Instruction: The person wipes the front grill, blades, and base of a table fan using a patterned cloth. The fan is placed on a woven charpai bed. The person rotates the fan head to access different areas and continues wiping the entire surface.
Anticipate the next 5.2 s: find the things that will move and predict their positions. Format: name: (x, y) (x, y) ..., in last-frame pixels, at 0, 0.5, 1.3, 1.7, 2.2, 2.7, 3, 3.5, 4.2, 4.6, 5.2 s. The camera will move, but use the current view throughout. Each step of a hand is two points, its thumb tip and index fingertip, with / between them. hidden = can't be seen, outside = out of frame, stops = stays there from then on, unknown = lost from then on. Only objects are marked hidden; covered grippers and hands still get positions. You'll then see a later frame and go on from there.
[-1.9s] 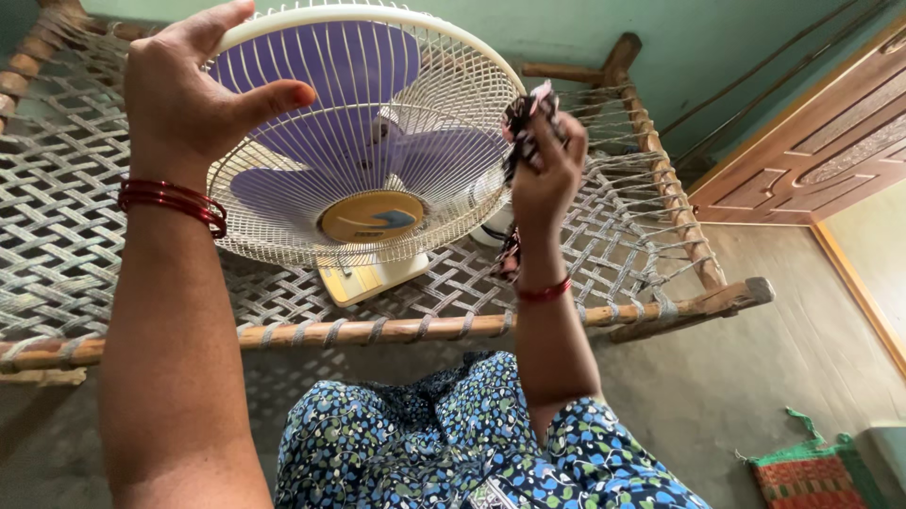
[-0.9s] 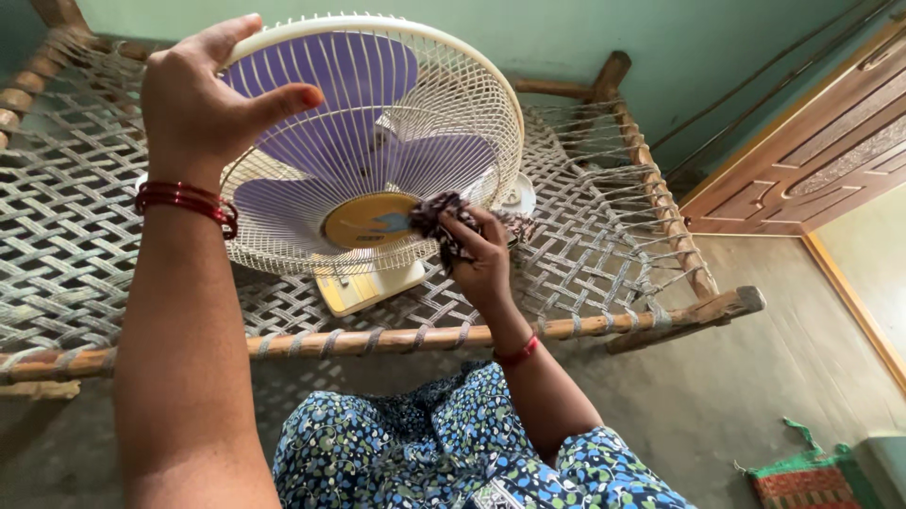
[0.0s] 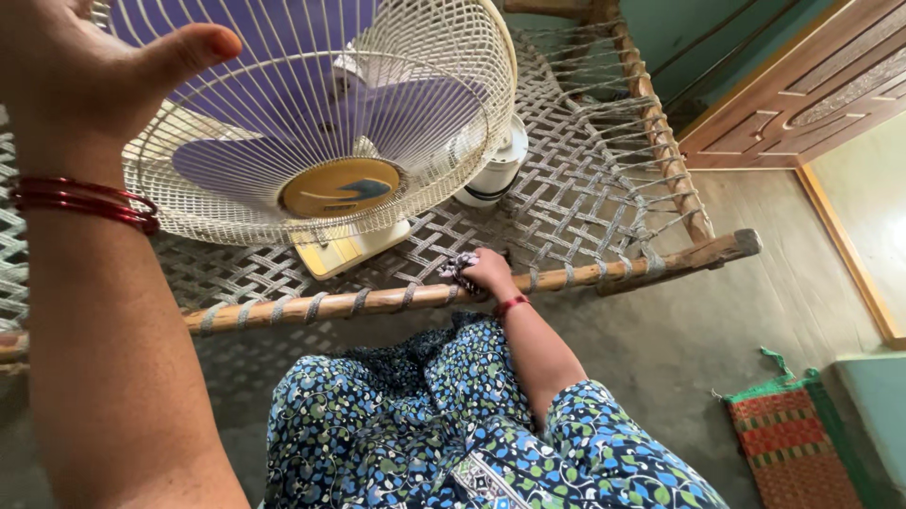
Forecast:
table fan with purple blades: (333, 106) (305, 98) (285, 124) (289, 112) (286, 98) (287, 99) (290, 94) (281, 106) (263, 95) (266, 103) (259, 93)
dark patterned cloth: (460, 270) (524, 111) (238, 43) (227, 58) (226, 179) (199, 157) (124, 91) (279, 203) (166, 167) (287, 203) (219, 219)
left hand: (215, 74)/(141, 22) (196, 52)/outside outside outside outside outside outside outside outside outside outside
right hand: (459, 268)/(469, 259) (519, 127)/(547, 75) (255, 124)/(266, 33) (250, 135)/(206, 79) (243, 215)/(222, 177) (225, 185)/(192, 145) (119, 155)/(83, 106) (267, 221)/(245, 198) (113, 240)/(81, 213) (257, 251)/(243, 231) (162, 274)/(128, 264)

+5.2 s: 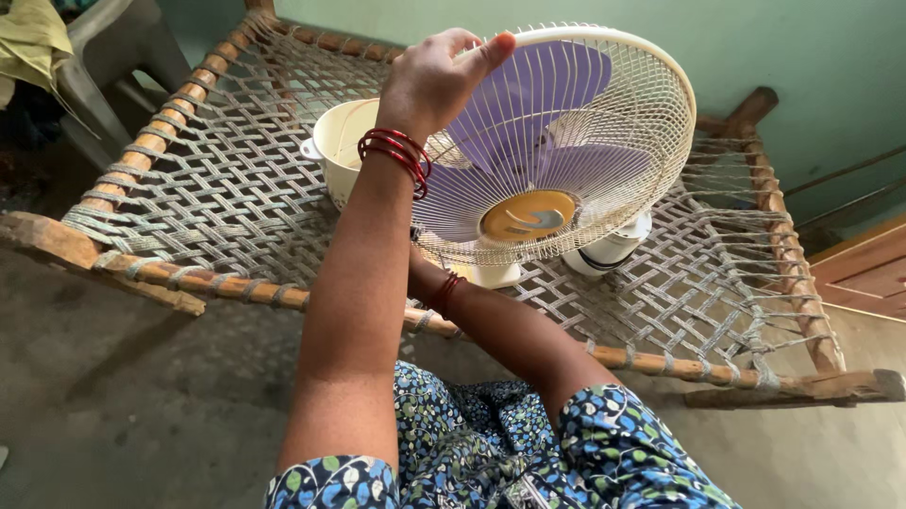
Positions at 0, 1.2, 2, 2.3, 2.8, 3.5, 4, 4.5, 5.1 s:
dark patterned cloth: (415, 235) (610, 132) (548, 194) (502, 219) (558, 225) (517, 225) (527, 224) (539, 224) (583, 256)
left hand: (507, 45)/(475, 58) (439, 150)/(407, 55) (460, 163)/(410, 65) (456, 156)/(407, 63) (462, 157)/(407, 61) (453, 153)/(399, 54) (454, 152)/(399, 57) (457, 158)/(399, 58) (457, 162)/(399, 59)
right hand: (364, 264)/(348, 251) (584, 162)/(638, 131) (526, 222)/(557, 201) (492, 242)/(496, 216) (535, 243)/(559, 218) (504, 238)/(523, 216) (515, 239)/(527, 219) (521, 239)/(529, 218) (582, 259)/(595, 243)

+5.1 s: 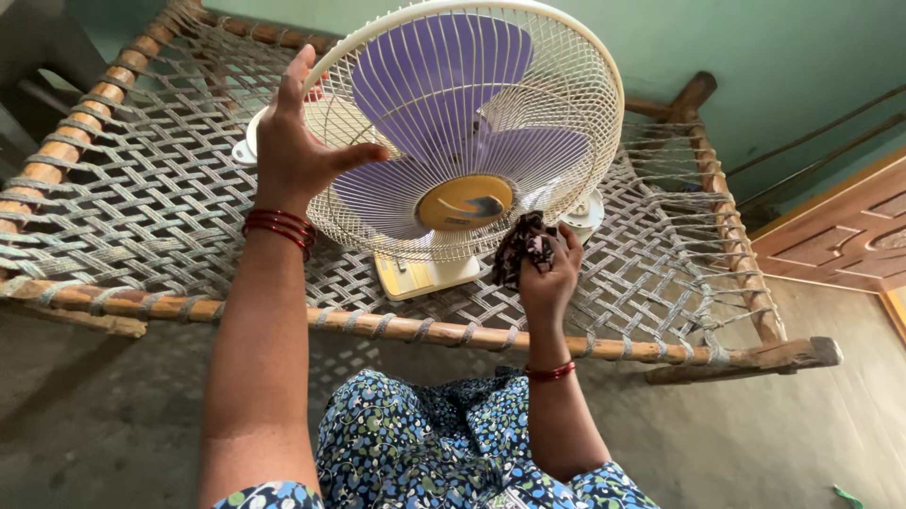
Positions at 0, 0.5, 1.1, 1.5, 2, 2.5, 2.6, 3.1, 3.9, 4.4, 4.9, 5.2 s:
dark patterned cloth: (524, 246) (474, 225) (475, 227) (492, 226) (425, 216) (501, 213) (500, 212) (411, 234) (401, 239) (519, 225) (470, 251) (458, 279)
right hand: (522, 249)/(534, 233) (451, 242)/(472, 209) (449, 244)/(471, 227) (473, 233)/(505, 217) (426, 235)/(432, 197) (492, 210)/(518, 195) (484, 207)/(520, 193) (402, 252)/(421, 222) (402, 255)/(417, 225) (508, 228)/(537, 208) (458, 269)/(475, 247) (452, 299)/(469, 268)

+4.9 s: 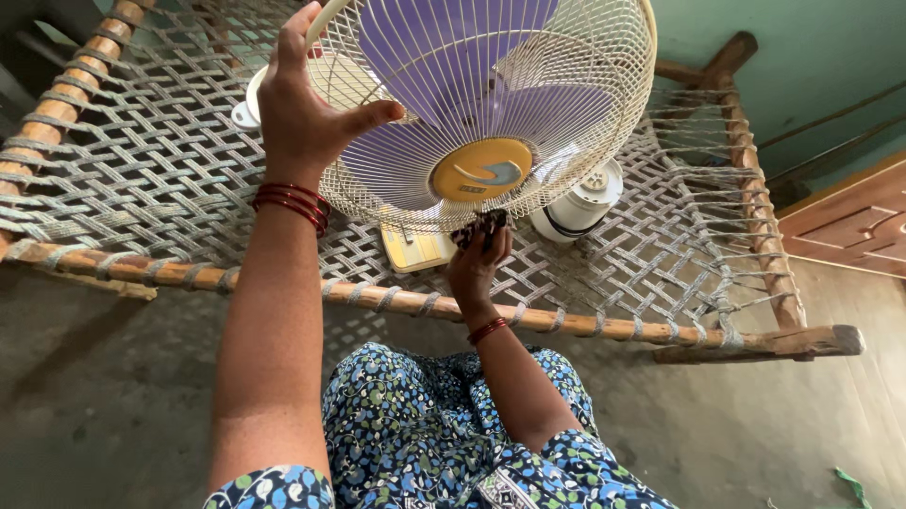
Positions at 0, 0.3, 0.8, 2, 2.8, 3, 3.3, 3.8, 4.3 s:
table fan with purple blades: (476, 102) (477, 99) (474, 111) (484, 112) (484, 108) (487, 113) (493, 115) (491, 110) (483, 110)
dark patterned cloth: (480, 228) (466, 257) (409, 214) (457, 273) (469, 267) (460, 270) (511, 271) (450, 262) (435, 270)
left hand: (389, 118)/(318, 16) (387, 119)/(316, 15) (394, 126)/(320, 25) (389, 131)/(325, 29) (389, 116)/(328, 25) (388, 120)/(331, 28) (391, 129)/(337, 32) (391, 125)/(335, 26) (393, 127)/(329, 41)
right hand: (467, 246)/(486, 223) (460, 276)/(479, 245) (381, 229)/(401, 199) (454, 278)/(447, 255) (457, 263)/(458, 257) (469, 266)/(469, 260) (472, 245)/(480, 239) (451, 263)/(456, 252) (418, 265)/(413, 259)

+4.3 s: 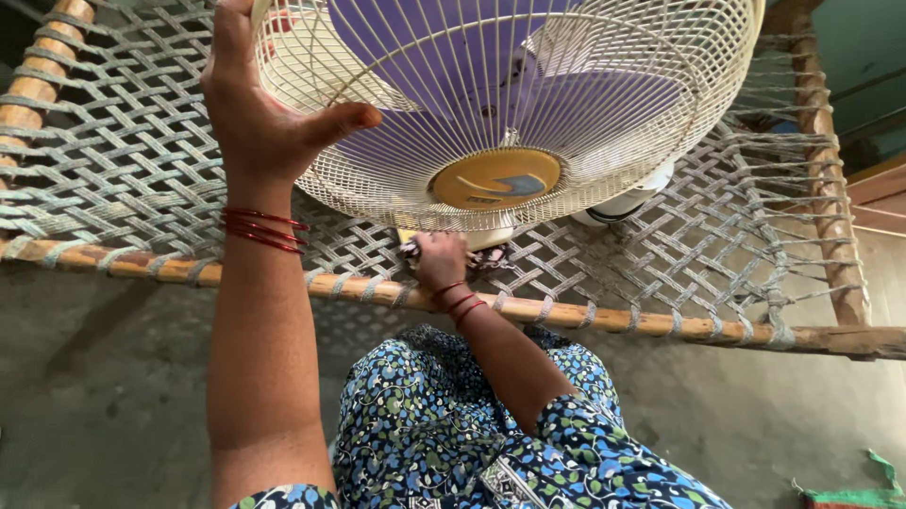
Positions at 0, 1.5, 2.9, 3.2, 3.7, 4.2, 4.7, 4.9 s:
dark patterned cloth: (446, 254) (444, 259) (445, 260) (494, 257) (461, 255) (489, 255) (532, 250) (598, 164)
left hand: (376, 123)/(285, 5) (369, 133)/outside (358, 129)/outside (365, 125)/outside (357, 122)/outside (363, 120)/(280, 8) (363, 104)/outside (375, 99)/outside
right hand: (427, 249)/(422, 242) (434, 283)/(421, 259) (452, 262)/(450, 236) (495, 263)/(496, 228) (465, 254)/(458, 237) (491, 264)/(489, 235) (542, 257)/(562, 231) (590, 179)/(657, 158)

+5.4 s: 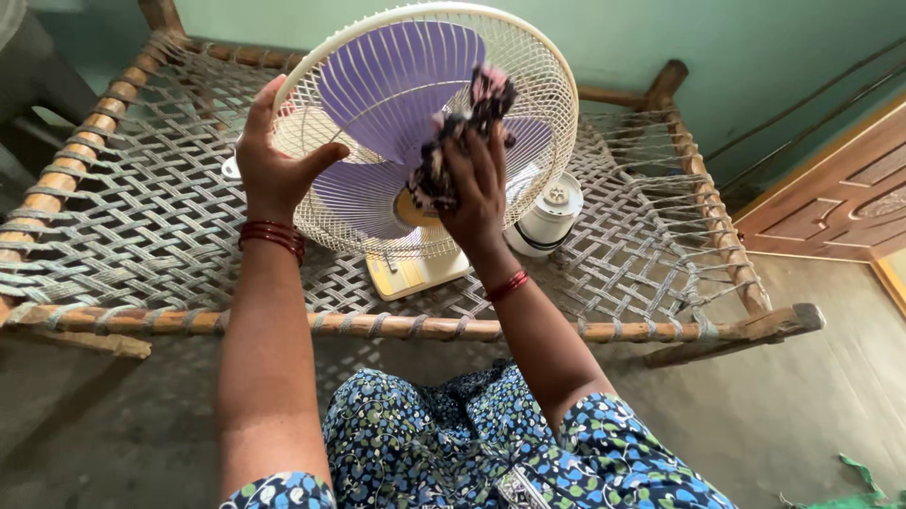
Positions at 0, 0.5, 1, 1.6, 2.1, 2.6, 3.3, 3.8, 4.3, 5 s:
table fan with purple blades: (422, 141) (431, 140) (423, 149) (429, 157) (407, 157) (403, 154) (373, 142) (378, 148) (383, 144) (388, 149)
dark patterned cloth: (460, 141) (551, 69) (503, 85) (599, 93) (477, 95) (457, 211) (409, 178) (429, 203) (384, 98) (355, 15)
left hand: (343, 152)/(285, 81) (299, 112)/(264, 52) (479, 18)/(429, 10) (413, 55)/(410, 27) (372, 5)/outside (342, 35)/outside (370, 62)/outside (341, 67)/outside (325, 46)/outside (335, 59)/outside
right hand: (429, 172)/(447, 140) (503, 101)/(548, 66) (482, 111)/(512, 54) (623, 68)/(603, 45) (463, 122)/(471, 71) (447, 234)/(447, 205) (402, 196)/(404, 150) (431, 197)/(447, 155) (375, 130)/(387, 83) (353, 33)/outside

